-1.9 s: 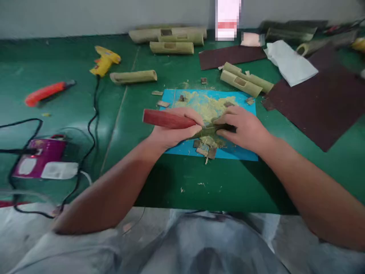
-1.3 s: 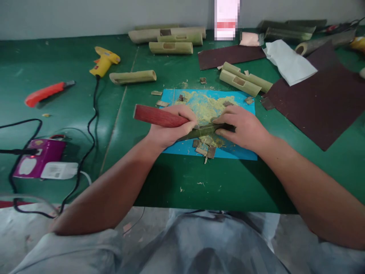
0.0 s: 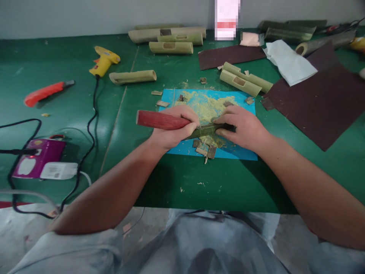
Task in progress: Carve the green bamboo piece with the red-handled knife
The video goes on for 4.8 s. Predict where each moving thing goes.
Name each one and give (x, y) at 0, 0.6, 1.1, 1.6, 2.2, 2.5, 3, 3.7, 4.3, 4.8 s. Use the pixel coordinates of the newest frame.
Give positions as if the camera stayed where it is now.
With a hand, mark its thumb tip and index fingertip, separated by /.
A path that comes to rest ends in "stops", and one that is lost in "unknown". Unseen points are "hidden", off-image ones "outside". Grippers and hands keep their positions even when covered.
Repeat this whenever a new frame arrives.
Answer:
red-handled carving knife: (166, 121) (168, 121) (162, 119) (171, 122) (167, 119) (167, 117) (160, 112) (165, 111) (176, 109) (177, 111)
left hand: (197, 124)/(197, 129) (199, 125)/(200, 128) (194, 123)/(193, 127) (201, 126)/(201, 129) (198, 124)/(197, 129) (196, 121)/(195, 119) (192, 119)/(191, 113) (195, 114)/(190, 118) (202, 117)/(192, 123) (202, 118)/(193, 123)

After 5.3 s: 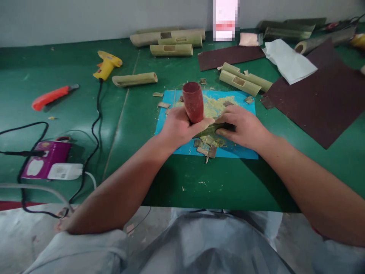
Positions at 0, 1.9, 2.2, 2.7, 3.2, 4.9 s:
red-handled carving knife: (194, 105) (215, 99) (207, 93) (206, 98) hidden (204, 100)
left hand: (210, 120)/(200, 124) (226, 111)/(209, 113) (223, 102)/(208, 107) (221, 107)/(208, 111) unknown

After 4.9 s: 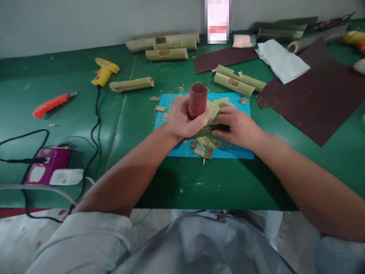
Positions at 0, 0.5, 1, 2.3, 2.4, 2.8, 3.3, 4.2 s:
red-handled carving knife: (197, 104) (185, 93) (147, 101) (169, 117) (169, 119) (171, 127) (174, 128) (174, 128)
dark green bamboo piece: (204, 131) (202, 131) (201, 132) (199, 124) (199, 125) (201, 131) stops
left hand: (210, 112)/(201, 116) (206, 107)/(203, 105) (161, 89)/(174, 101) (186, 122)/(178, 109) unknown
right hand: (213, 131)/(211, 129) (213, 131)/(211, 129) (213, 131)/(211, 128) (216, 123)/(211, 120) (216, 123)/(210, 120) (215, 129)/(210, 126) stops

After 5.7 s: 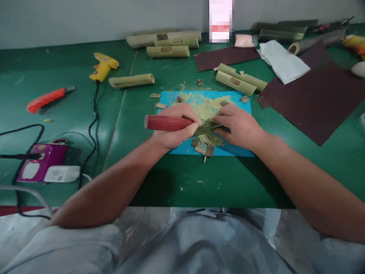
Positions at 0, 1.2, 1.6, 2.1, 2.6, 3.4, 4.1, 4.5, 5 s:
left hand: (200, 124)/(201, 126) (197, 132)/(202, 124) (202, 125)/(202, 122) (203, 126)/(204, 123) (201, 125)/(204, 122) (196, 122)/(195, 128) (203, 125)/(203, 124) stops

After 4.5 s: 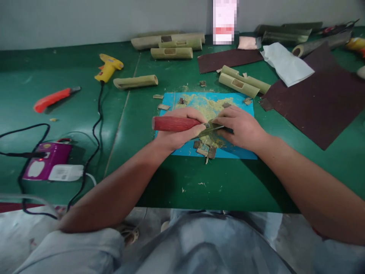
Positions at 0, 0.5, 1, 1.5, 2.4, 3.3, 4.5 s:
red-handled carving knife: (180, 124) (181, 125) (168, 122) (165, 122) (164, 121) (180, 126) (170, 126)
left hand: (205, 126)/(205, 125) (206, 127)/(206, 126) (198, 121)/(195, 129) (193, 119)/(194, 126) (191, 121)/(192, 130) (205, 128)/(206, 125) (198, 124)/(195, 130)

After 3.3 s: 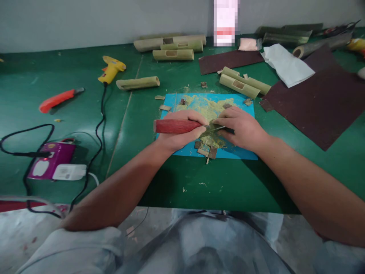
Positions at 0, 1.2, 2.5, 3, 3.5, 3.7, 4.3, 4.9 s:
red-handled carving knife: (181, 126) (171, 127) (182, 124) (172, 123) (166, 120) (177, 123) (181, 127) (166, 120)
left hand: (206, 128)/(206, 126) (199, 125)/(196, 131) (205, 126)/(206, 125) (200, 122)/(198, 129) (194, 120)/(194, 125) (203, 125)/(203, 123) (205, 127)/(205, 127) (194, 120)/(196, 126)

